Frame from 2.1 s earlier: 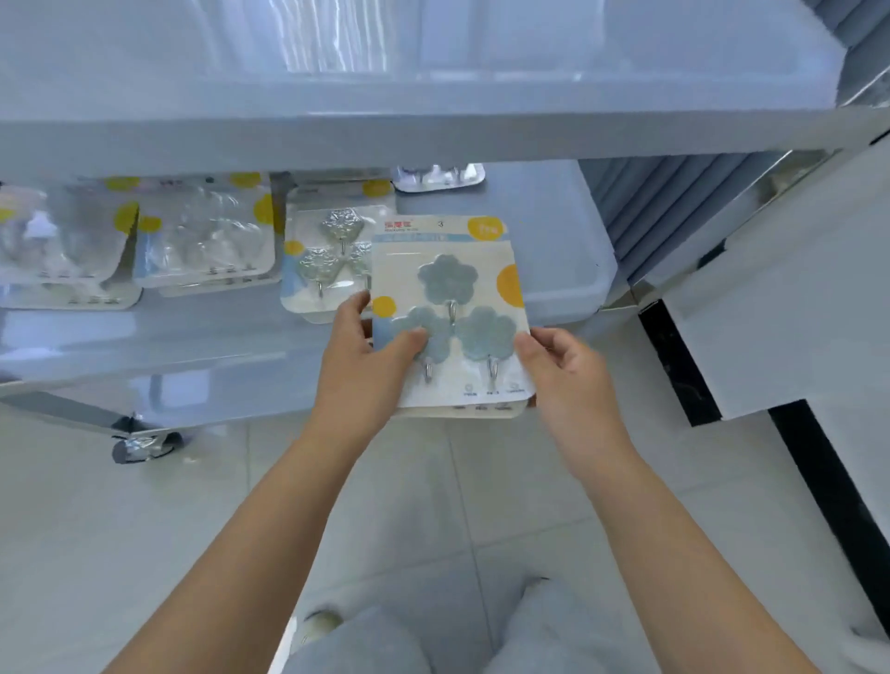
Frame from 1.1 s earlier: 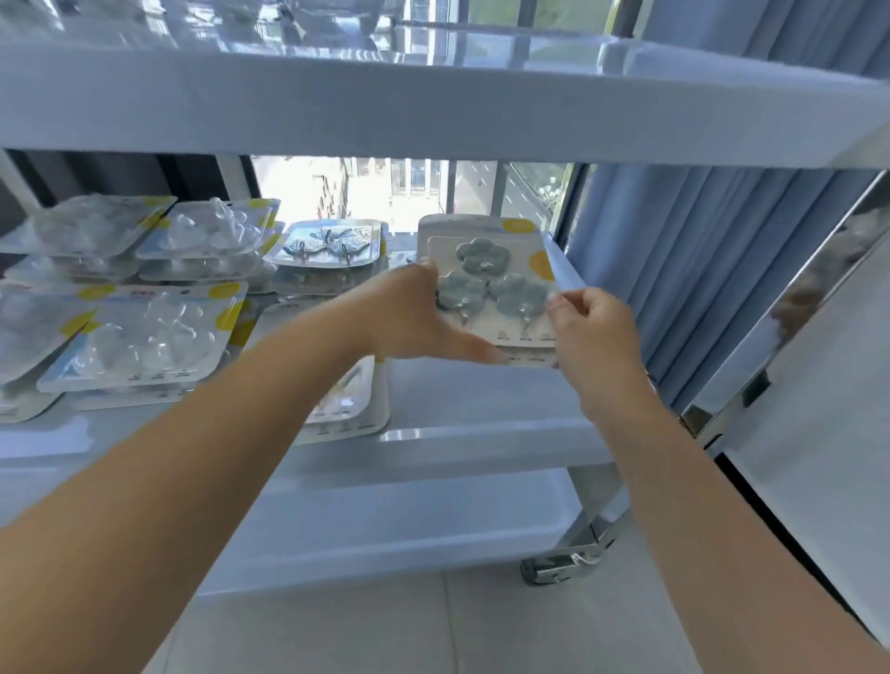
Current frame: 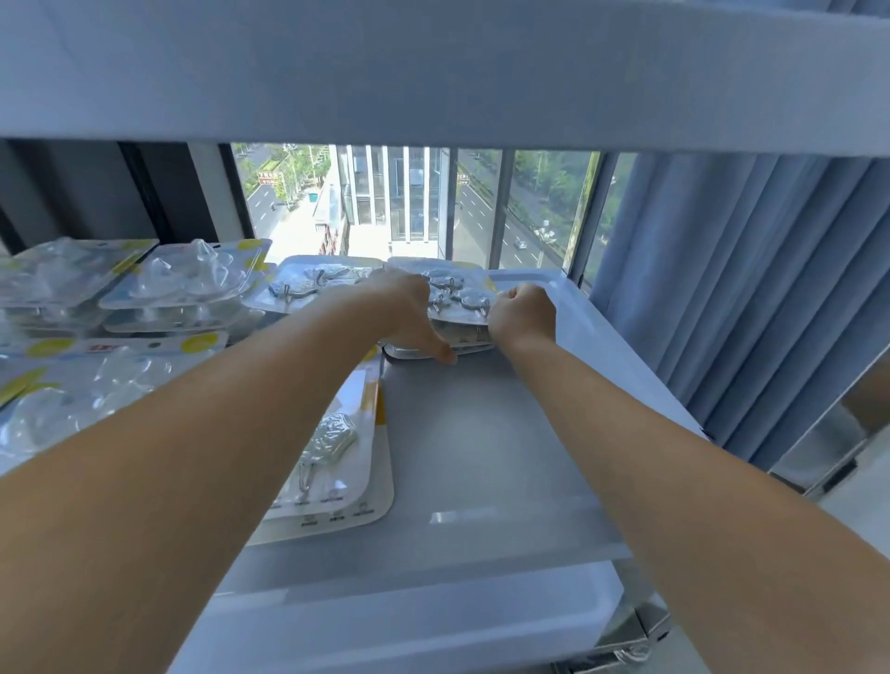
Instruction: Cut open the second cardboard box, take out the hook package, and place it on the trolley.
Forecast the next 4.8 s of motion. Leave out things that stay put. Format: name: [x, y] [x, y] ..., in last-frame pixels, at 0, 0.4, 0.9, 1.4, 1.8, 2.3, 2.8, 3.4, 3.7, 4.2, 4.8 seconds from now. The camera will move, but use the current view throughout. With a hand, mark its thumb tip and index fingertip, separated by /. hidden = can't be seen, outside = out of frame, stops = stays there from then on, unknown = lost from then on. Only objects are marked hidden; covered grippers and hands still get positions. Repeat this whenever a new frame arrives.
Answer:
left hand: [461, 350]/[413, 316] [460, 339]/[403, 299] [451, 335]/[407, 287] [405, 316]/[391, 322] [402, 311]/[387, 329] unknown
right hand: [512, 294]/[514, 305] [505, 302]/[501, 312] [503, 291]/[507, 278] [484, 294]/[491, 279] [482, 310]/[475, 282] unknown

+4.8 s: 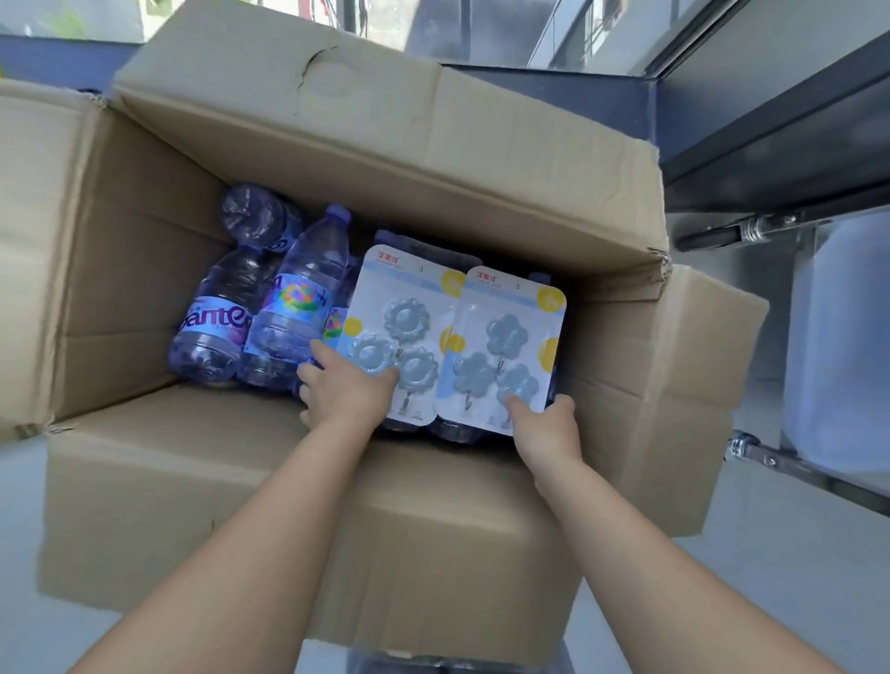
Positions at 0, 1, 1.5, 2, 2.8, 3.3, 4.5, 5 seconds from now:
five-petal flower hook pack: [501, 353] [382, 384] [335, 350] [357, 351] [374, 383] [369, 419] outside outside
sunflower hook pack: [400, 335] [463, 358] stops
sunflower hook pack: [428, 250] [428, 250] [410, 244] [417, 253] [470, 269] [427, 371] outside outside
left hand: [395, 364]/[309, 339] [370, 374]/[365, 354] [320, 340]/[315, 316] [346, 337]/[335, 318] [360, 374]/[352, 355] [334, 373]/[350, 374] outside/[610, 660] outside
right hand: [511, 390]/[555, 396] [464, 384]/[462, 392] [451, 252]/[448, 255] [456, 258]/[449, 264] [539, 303]/[527, 302] [478, 428]/[460, 437] outside outside

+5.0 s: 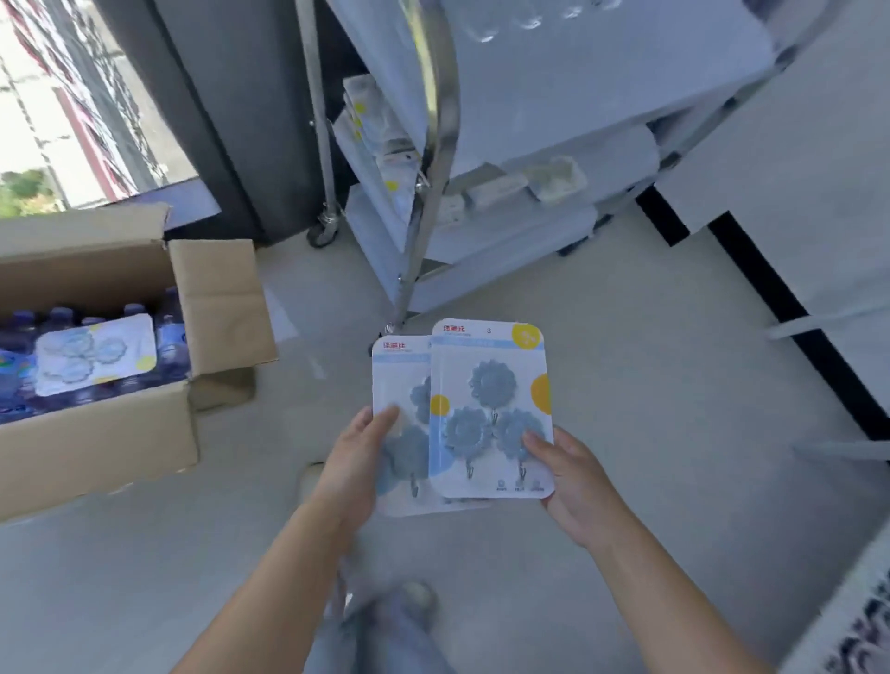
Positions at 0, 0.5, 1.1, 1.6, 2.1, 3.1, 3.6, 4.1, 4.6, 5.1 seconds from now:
five-petal flower hook pack: [414, 425] [633, 304] [666, 210] [634, 200] [635, 190] [661, 151] [616, 105] [604, 102] [617, 109] [617, 109]
sunflower hook pack: [491, 409] [683, 317] [686, 216] [640, 176] [610, 163] [603, 165] stops
left hand: [399, 414]/[411, 404] [587, 340]/[596, 316] [620, 238]/[622, 223] [590, 225]/[591, 211] [593, 209]/[585, 198] [601, 168]/[614, 161] [593, 113]/[569, 93] [578, 104]/[558, 109] [576, 121]/[563, 118] [646, 215]/[626, 207]
right hand: [516, 432]/[500, 417] [692, 346]/[685, 330] [697, 227]/[696, 221] [653, 185]/[647, 179] [616, 168]/[622, 168] [643, 173]/[643, 177] [603, 93]/[605, 98] [594, 89]/[600, 99] [611, 105]/[605, 110] [663, 210]/[656, 211]

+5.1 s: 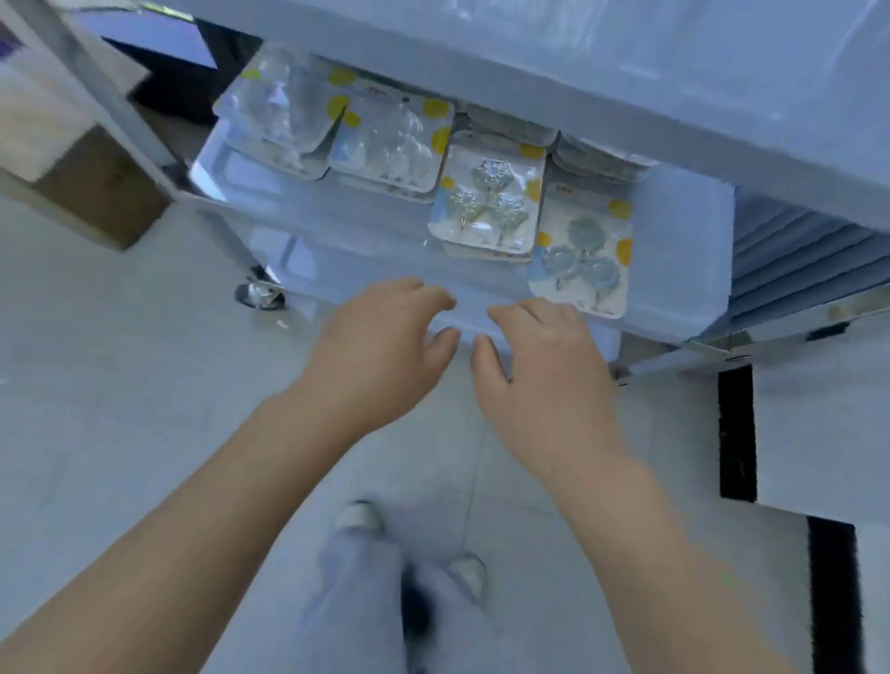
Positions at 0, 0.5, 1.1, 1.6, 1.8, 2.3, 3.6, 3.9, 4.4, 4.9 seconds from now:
sunflower hook pack: hidden outside outside outside outside outside outside outside outside [329, 318]

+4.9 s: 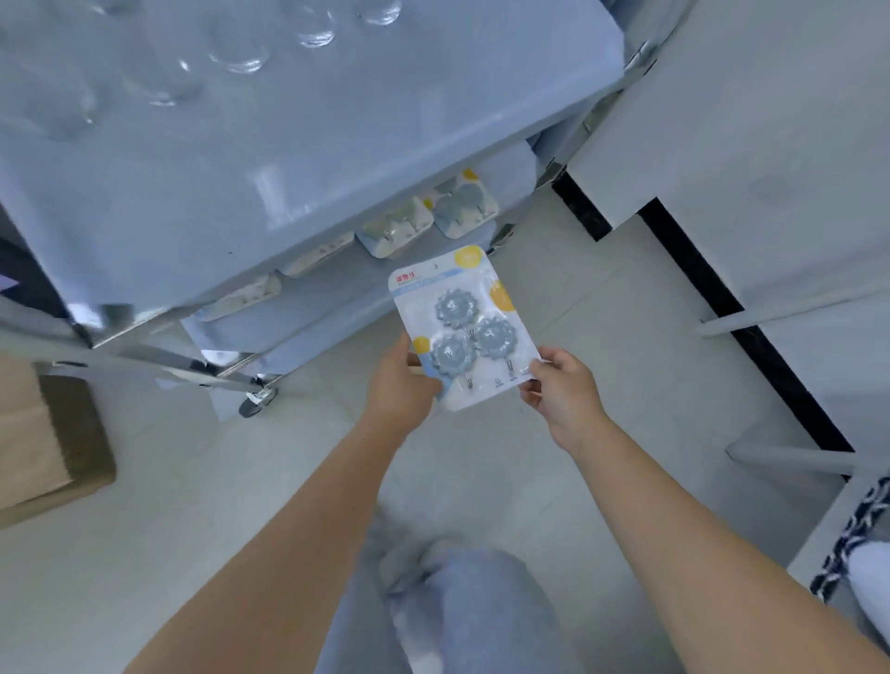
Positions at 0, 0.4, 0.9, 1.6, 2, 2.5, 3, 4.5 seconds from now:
sunflower hook pack: [463, 327] [500, 256] [472, 212] [453, 190] [453, 188] [451, 177] stops
left hand: [438, 386]/[439, 344] [490, 289]/[471, 261] [482, 255]/[451, 234] [461, 233]/[439, 210] [474, 250]/[447, 227] [474, 233]/[440, 215] [431, 279]/[407, 250] [206, 497]/[189, 477]
right hand: [530, 368]/[527, 355] [551, 281]/[546, 270] [515, 234]/[516, 224] [494, 205]/[497, 201] [494, 205]/[497, 212] [476, 203]/[478, 211] [428, 245]/[433, 246] [226, 471]/[224, 462]

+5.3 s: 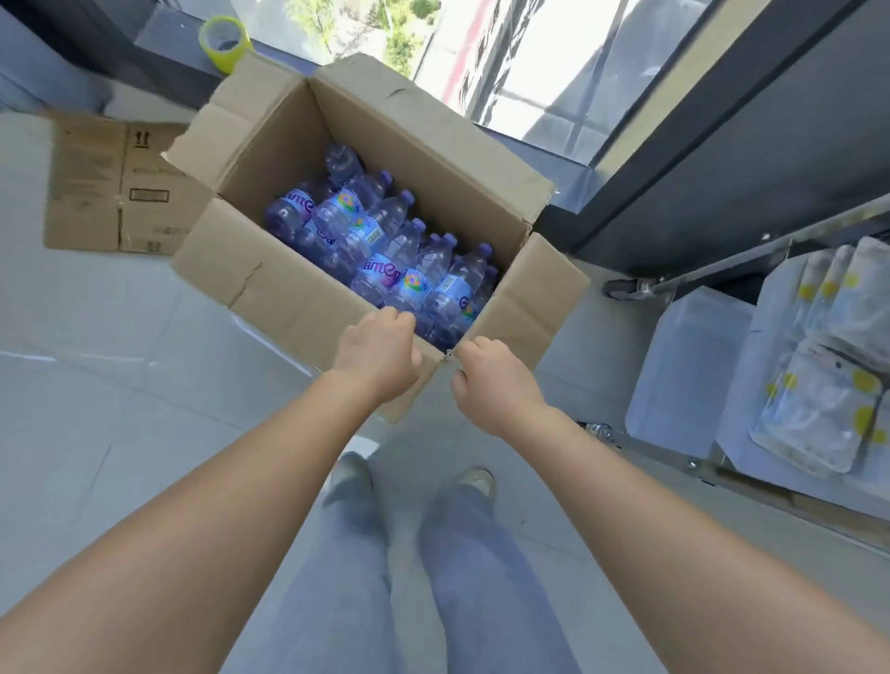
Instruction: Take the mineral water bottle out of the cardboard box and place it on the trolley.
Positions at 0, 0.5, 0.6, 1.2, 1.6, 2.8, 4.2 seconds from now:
small mineral water bottle: [388, 264] [388, 264] [388, 264] [393, 263] [403, 252] [678, 631] [727, 477]
small mineral water bottle: [421, 277] [421, 277] [421, 277] [421, 279] [424, 264] outside [750, 506]
left hand: [410, 340]/[405, 320] [397, 238]/[389, 235] [407, 235]/[401, 227] [418, 259]/[406, 228] [410, 260]/[407, 223] [688, 650]/[686, 592] [745, 462]/[727, 424]
right hand: [462, 363]/[462, 366] [424, 253]/[430, 261] [427, 251]/[438, 256] [411, 263]/[454, 258] [407, 262]/[446, 253] [705, 671]/outside [733, 480]/[781, 474]

